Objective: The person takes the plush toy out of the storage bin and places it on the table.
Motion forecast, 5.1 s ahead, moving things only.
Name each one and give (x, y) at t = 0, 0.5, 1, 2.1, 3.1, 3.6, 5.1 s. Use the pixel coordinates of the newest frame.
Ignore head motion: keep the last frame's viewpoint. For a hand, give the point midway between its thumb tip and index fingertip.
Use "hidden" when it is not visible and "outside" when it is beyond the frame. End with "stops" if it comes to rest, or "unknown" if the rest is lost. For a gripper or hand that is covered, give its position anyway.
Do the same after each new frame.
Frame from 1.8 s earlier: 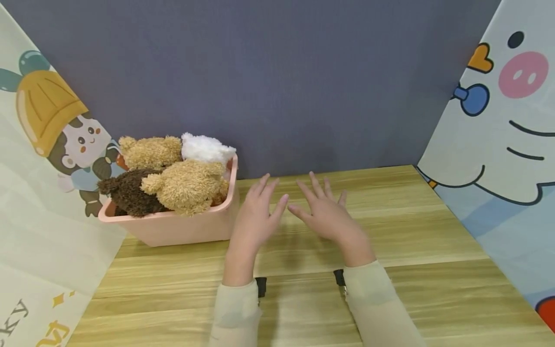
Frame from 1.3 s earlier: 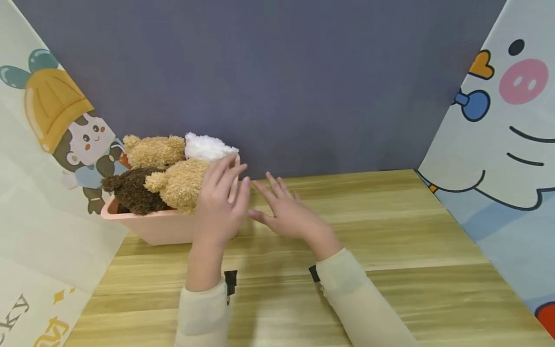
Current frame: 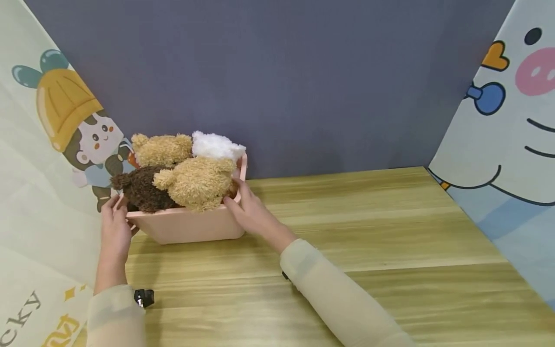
tan teddy bear: (197, 183) (197, 183) (197, 183) (197, 183) (189, 184) (190, 185) (199, 169)
left hand: (116, 199) (116, 199) (117, 200) (119, 198) (132, 200) stops
right hand: (229, 185) (231, 185) (231, 186) (233, 187) (192, 175) (194, 180) (217, 152)

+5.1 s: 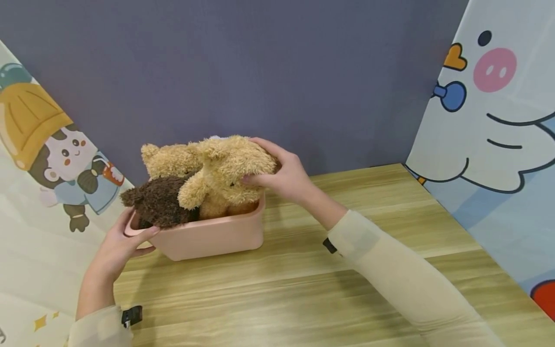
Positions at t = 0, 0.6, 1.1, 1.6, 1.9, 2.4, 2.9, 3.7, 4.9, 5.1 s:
tan teddy bear: (227, 177) (252, 151) (296, 113) (322, 147) (317, 167) (312, 173) (312, 172) (307, 168) stops
right hand: (245, 158) (290, 117) (341, 73) (338, 113) (326, 136) (320, 148) (321, 153) (314, 140) (316, 123) (312, 117)

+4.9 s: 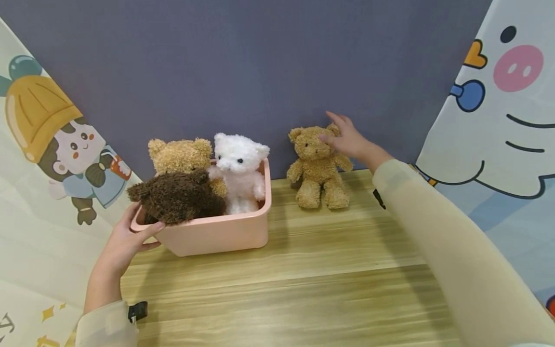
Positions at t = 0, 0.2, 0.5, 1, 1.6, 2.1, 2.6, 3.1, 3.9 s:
dark brown teddy bear: (176, 197) (176, 197) (176, 197) (176, 197) (176, 197) (176, 197) (165, 199) stops
right hand: (325, 121) (322, 115) (310, 105) (273, 101) (220, 123) (183, 158) (159, 188) (157, 194) (158, 193)

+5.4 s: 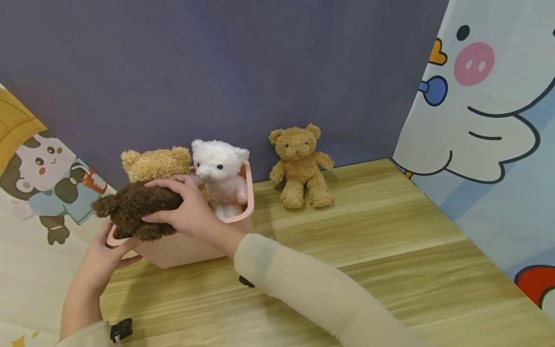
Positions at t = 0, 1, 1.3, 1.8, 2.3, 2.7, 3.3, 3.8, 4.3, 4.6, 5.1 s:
dark brown teddy bear: (140, 209) (185, 182) (207, 175) (234, 167) (285, 155) (323, 150) (366, 136) (363, 152) (360, 163) (365, 163) (364, 166)
right hand: (140, 202) (217, 168) (256, 168) (305, 161) (349, 154) (376, 148) (400, 122) (380, 134) (370, 148) (381, 149) (384, 149)

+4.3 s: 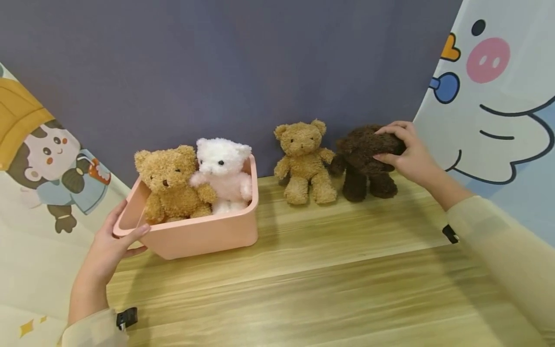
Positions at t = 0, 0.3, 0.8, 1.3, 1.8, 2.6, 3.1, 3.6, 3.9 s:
right hand: (378, 145) (388, 146) (392, 147) (386, 130) (378, 122) (372, 117) (376, 116) (361, 86) (329, 77)

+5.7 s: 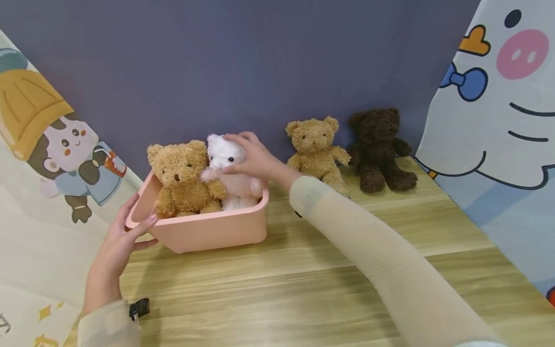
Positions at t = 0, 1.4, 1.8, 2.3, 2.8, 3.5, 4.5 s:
white plush bear: (232, 171) (227, 168) (223, 157) (237, 140) (254, 136) (293, 129) (324, 158)
right hand: (222, 153) (220, 154) (217, 145) (246, 133) (282, 126) (338, 116) (347, 136)

